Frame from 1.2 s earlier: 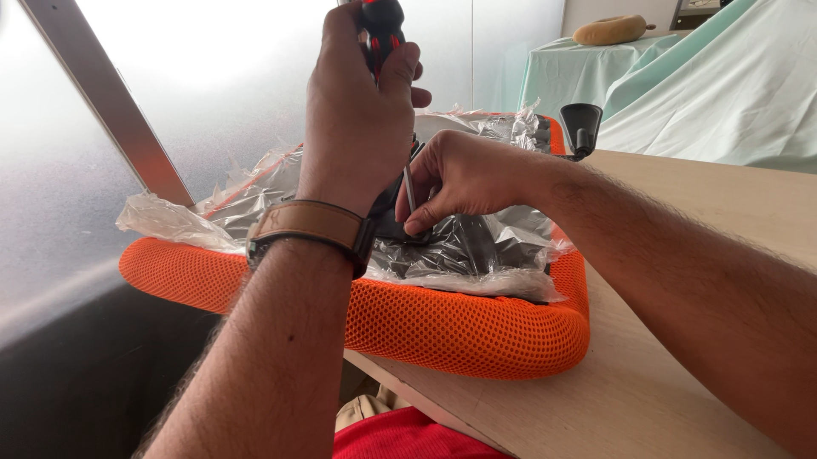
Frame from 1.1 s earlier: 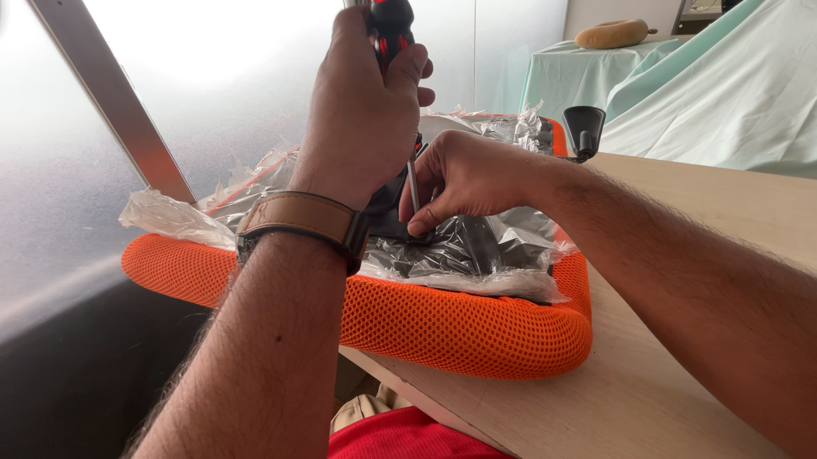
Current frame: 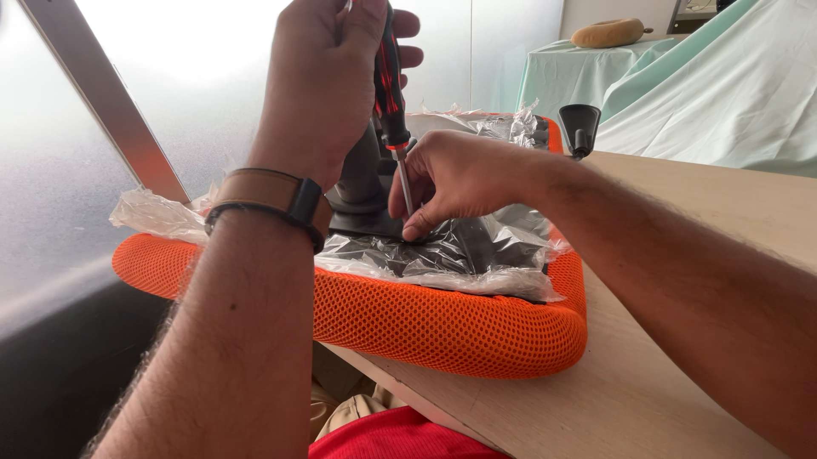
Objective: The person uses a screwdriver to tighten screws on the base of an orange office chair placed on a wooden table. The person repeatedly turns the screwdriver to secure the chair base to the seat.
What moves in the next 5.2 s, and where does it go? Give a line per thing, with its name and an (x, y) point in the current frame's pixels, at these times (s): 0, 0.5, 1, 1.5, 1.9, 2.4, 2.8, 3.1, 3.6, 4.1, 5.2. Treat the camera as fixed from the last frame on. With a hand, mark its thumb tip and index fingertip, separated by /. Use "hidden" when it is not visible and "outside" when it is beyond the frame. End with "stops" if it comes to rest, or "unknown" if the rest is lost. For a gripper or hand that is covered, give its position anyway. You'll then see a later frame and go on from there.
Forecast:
red and black screwdriver: (392, 117) (386, 120) (379, 116) (389, 110) (401, 115) (401, 121) (400, 116) (388, 117) (398, 118) (391, 117) (366, 119)
left hand: outside/(396, 2) (398, 6)/(380, 13) outside outside/(384, 5) outside/(411, 19) unknown
right hand: (408, 239)/(402, 216) (341, 147)/(354, 134) (342, 165)/(385, 168) (348, 170)/(377, 99) (358, 150)/(358, 121) (341, 149)/(356, 122) (348, 155)/(374, 142) (342, 180)/(367, 139) (344, 151)/(373, 132) (341, 164)/(368, 123) (316, 205)/(365, 96)

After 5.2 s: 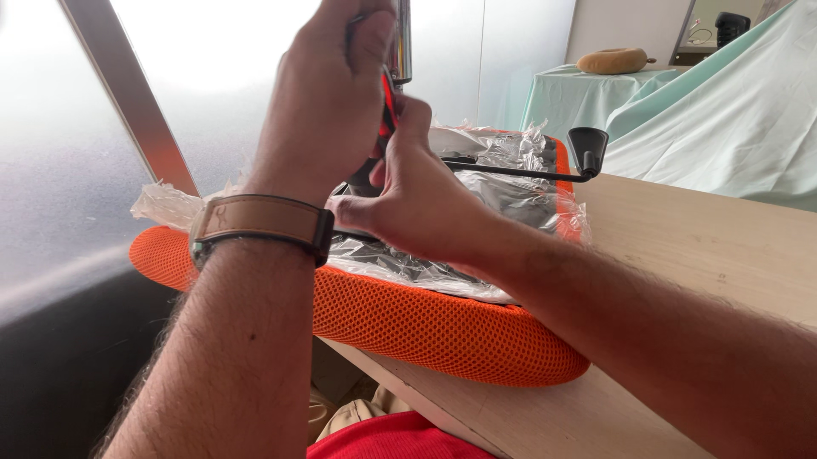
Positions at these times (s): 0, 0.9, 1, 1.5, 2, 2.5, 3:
red and black screwdriver: (386, 125) (422, 126) (423, 126) (433, 124) (406, 125) (395, 126) (395, 123)
left hand: (381, 14)/(382, 12) (419, 14)/(426, 33) (423, 6)/(429, 22) (432, 3)/outside (407, 19)/(416, 3) (402, 12)/(403, 20) (400, 18)/(408, 16)
right hand: (332, 206)/(385, 103) (349, 162)/(371, 113) (351, 157)/(372, 125) (367, 157)/(376, 120) (350, 181)/(373, 119) (350, 193)/(390, 111) (327, 189)/(403, 102)

